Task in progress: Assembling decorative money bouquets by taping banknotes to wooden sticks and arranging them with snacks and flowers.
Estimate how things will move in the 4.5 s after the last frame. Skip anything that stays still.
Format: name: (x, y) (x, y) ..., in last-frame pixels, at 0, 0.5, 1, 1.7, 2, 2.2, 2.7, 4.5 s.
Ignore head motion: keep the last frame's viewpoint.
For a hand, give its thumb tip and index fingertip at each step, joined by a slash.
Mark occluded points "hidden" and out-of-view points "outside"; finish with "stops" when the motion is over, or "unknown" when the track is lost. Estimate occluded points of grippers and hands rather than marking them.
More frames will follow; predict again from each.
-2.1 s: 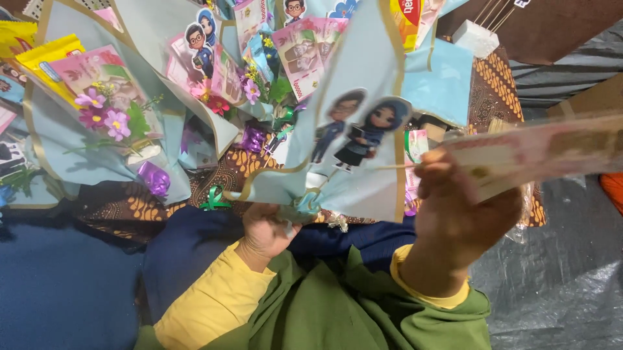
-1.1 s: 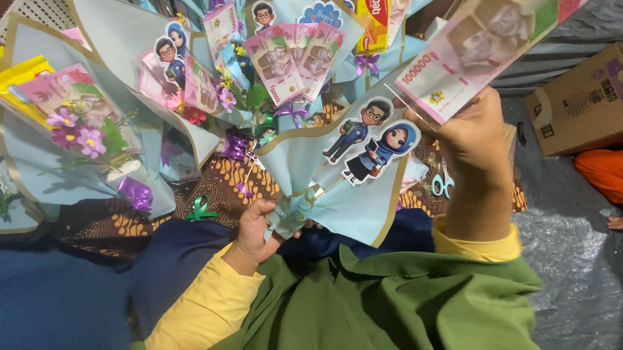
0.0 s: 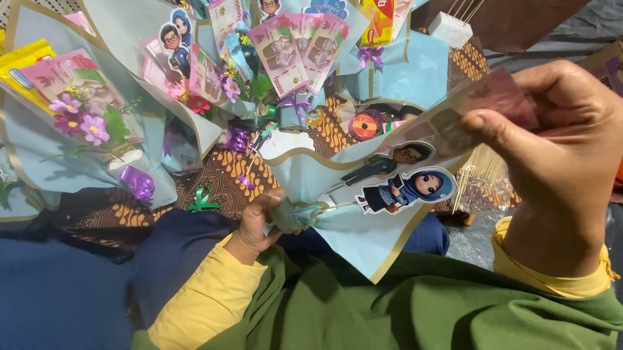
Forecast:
light blue paper bouquet with cartoon couple: (350, 199) (351, 207) (346, 212) (345, 188) (340, 185) (338, 183) (335, 177) (286, 123)
pink banknote on a stick: (448, 131) (438, 137) (429, 133) (406, 109) (385, 102) (375, 99) (362, 100) (287, 48)
left hand: (276, 198)/(282, 205) (277, 202)/(285, 205) (275, 201)/(294, 197) (278, 198)/(289, 184) (278, 191)/(297, 184) (278, 191)/(297, 181) (278, 191)/(297, 179) (278, 188)/(291, 165)
right hand: (471, 119)/(498, 96) (449, 125)/(496, 98) (436, 124)/(480, 98) (420, 100)/(463, 90) (403, 88)/(442, 85) (389, 88)/(428, 79) (374, 93)/(402, 81) unknown

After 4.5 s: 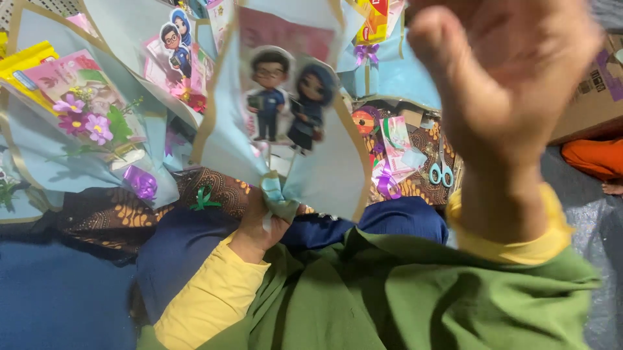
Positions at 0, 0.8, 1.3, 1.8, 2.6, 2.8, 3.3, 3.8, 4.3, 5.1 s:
light blue paper bouquet with cartoon couple: (284, 126) (302, 123) (305, 137) (311, 142) (354, 138) (357, 138) (355, 146) stops
pink banknote on a stick: (284, 53) (300, 97) (305, 112) (311, 114) (352, 105) (358, 101) (390, 71) (372, 87) (371, 99) (371, 103)
left hand: (277, 191)/(289, 168) (279, 176)/(256, 133) (283, 158)/(277, 150) (292, 166)/(287, 165) (319, 196)/(316, 187) (322, 199)/(323, 191) (318, 199)/(322, 197) (318, 201)/(322, 200) (318, 200)/(318, 204) (312, 207)/(321, 203)

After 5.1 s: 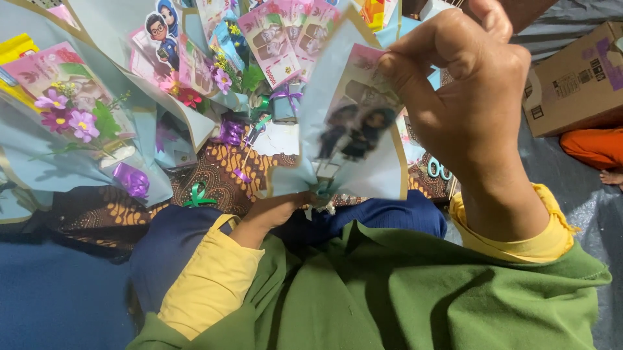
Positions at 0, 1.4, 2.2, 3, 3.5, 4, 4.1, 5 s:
light blue paper bouquet with cartoon couple: (347, 141) (347, 144) (352, 149) (286, 94) (316, 99) (313, 111) (306, 120) (289, 134)
pink banknote on a stick: (364, 92) (364, 97) (366, 99) (265, 11) (308, 40) (303, 61) (290, 73) (274, 72)
left hand: (306, 201)/(316, 197) (307, 203)/(310, 195) (308, 209)/(314, 192) (304, 179)/(293, 151) (306, 199)/(301, 191) (269, 120)/(238, 99) (270, 108)/(229, 64) (264, 51)/(249, 59)
right hand: (388, 58)/(404, 68) (384, 76)/(396, 73) (366, 83)/(371, 66) (375, 124)/(359, 114) (312, 199)/(319, 181) (313, 198)/(321, 187) (312, 200)/(317, 191) (308, 209)/(310, 198)

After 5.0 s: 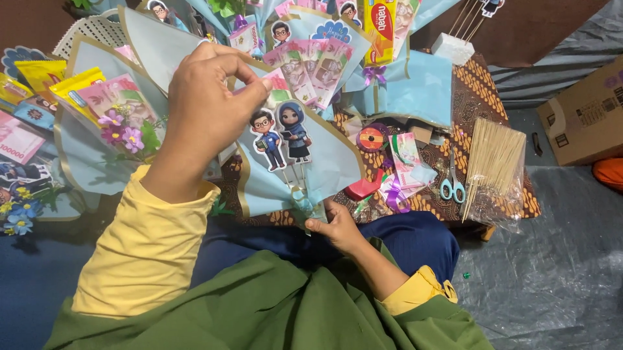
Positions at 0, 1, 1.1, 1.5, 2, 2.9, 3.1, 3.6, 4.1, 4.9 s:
light blue paper bouquet with cartoon couple: (292, 156) (356, 111) (347, 112) (334, 136) (336, 131) (412, 206) hidden hidden hidden (360, 138)
pink banknote on a stick: (271, 102) (370, 55) (359, 55) (343, 87) (342, 87) hidden hidden hidden hidden (377, 90)
white artificial flower sprig: hidden hidden hidden hidden hidden hidden hidden hidden (353, 15) (515, 39)
left hand: (262, 85)/(250, 92) (319, 189)/(300, 171) (327, 195)/(307, 172) (333, 203)/(321, 202) (327, 206)/(318, 199) (366, 252)/(367, 235) (368, 249)/(369, 237) (365, 236)/(368, 232) (372, 234)/(375, 237) (329, 207)/(329, 192)
right hand: (308, 225)/(311, 215) (326, 186)/(331, 185) (322, 193)/(329, 190) (314, 225)/(323, 210) (405, 193)/(407, 188) (287, 7)/outside (301, 36)/(292, 28) (337, 59)/(337, 63) outside (509, 73)/(527, 55)

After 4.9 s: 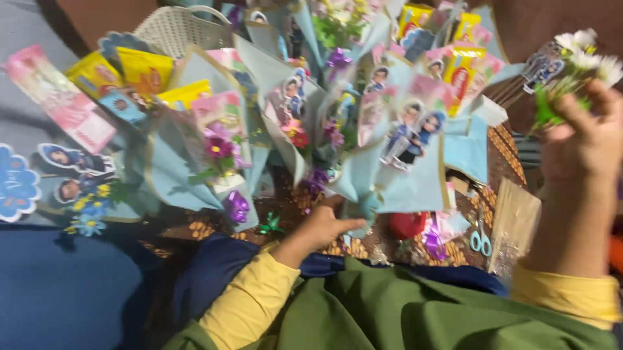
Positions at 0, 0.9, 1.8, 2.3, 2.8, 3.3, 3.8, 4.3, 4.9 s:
light blue paper bouquet with cartoon couple: (399, 156) (336, 143) (336, 142) (337, 140) (336, 139) (345, 144) (336, 144) (332, 144) (346, 144)
pink banknote on a stick: (423, 107) (345, 95) (345, 131) (352, 142) (350, 95) (370, 93) (356, 86) (347, 83) (370, 88)
white artificial flower sprig: (576, 68) (457, 173) (375, 185) (377, 193) (381, 172) (365, 174) (351, 178) (344, 182) (349, 169)
left hand: (361, 226)/(358, 208) (321, 217)/(320, 207) (318, 208)/(329, 199) (322, 214)/(316, 189) (324, 223)/(326, 208) (329, 221)/(324, 208) (329, 220)/(328, 211) (328, 222)/(322, 214) (330, 227)/(327, 213)
right hand: (565, 103)/(586, 86) (438, 188)/(453, 156) (393, 184)/(395, 182) (382, 195)/(388, 196) (361, 177)/(368, 169) (351, 180)/(359, 170) (339, 184)/(350, 180) (333, 188)/(347, 184) (388, 175)/(405, 148)

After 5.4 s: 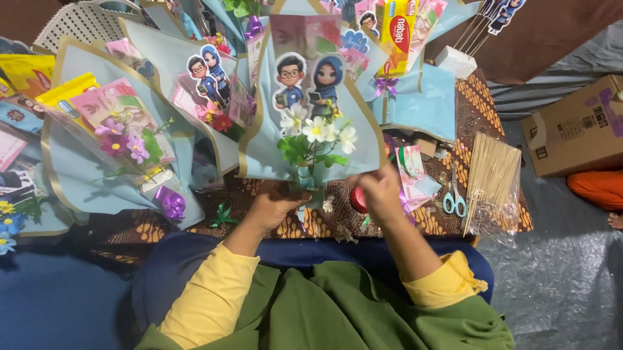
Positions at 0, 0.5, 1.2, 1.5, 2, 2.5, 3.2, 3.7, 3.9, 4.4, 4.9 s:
light blue paper bouquet with cartoon couple: (310, 117) (334, 136) (317, 142) (351, 134) (406, 101) (326, 133) (333, 125) (286, 129) (289, 134) (297, 126) (309, 131)
pink banknote on a stick: (306, 49) (346, 74) (311, 92) (363, 87) (440, 49) (326, 77) (335, 55) (247, 61) (248, 63) (272, 58) (292, 69)
white artificial flower sprig: (316, 138) (340, 149) (320, 160) (354, 151) (412, 104) (332, 147) (338, 116) (292, 125) (294, 132) (306, 134) (314, 148)
left hand: (312, 199)/(308, 185) (328, 213)/(322, 193) (322, 220)/(312, 203) (324, 203)/(305, 176) (302, 195)/(295, 183) (316, 211)/(305, 201) (331, 217)/(321, 191) (321, 201)/(305, 189) (324, 195)/(302, 207) (319, 207)/(299, 221) (312, 213)/(313, 209)
right hand: (351, 175)/(352, 153) (318, 219)/(325, 205) (317, 222)/(324, 211) (329, 203)/(340, 192) (355, 166)/(371, 177) (317, 210)/(329, 208) (328, 199)/(331, 183) (313, 217)/(335, 191) (318, 212)/(322, 204) (314, 227)/(316, 227) (309, 228)/(319, 214)

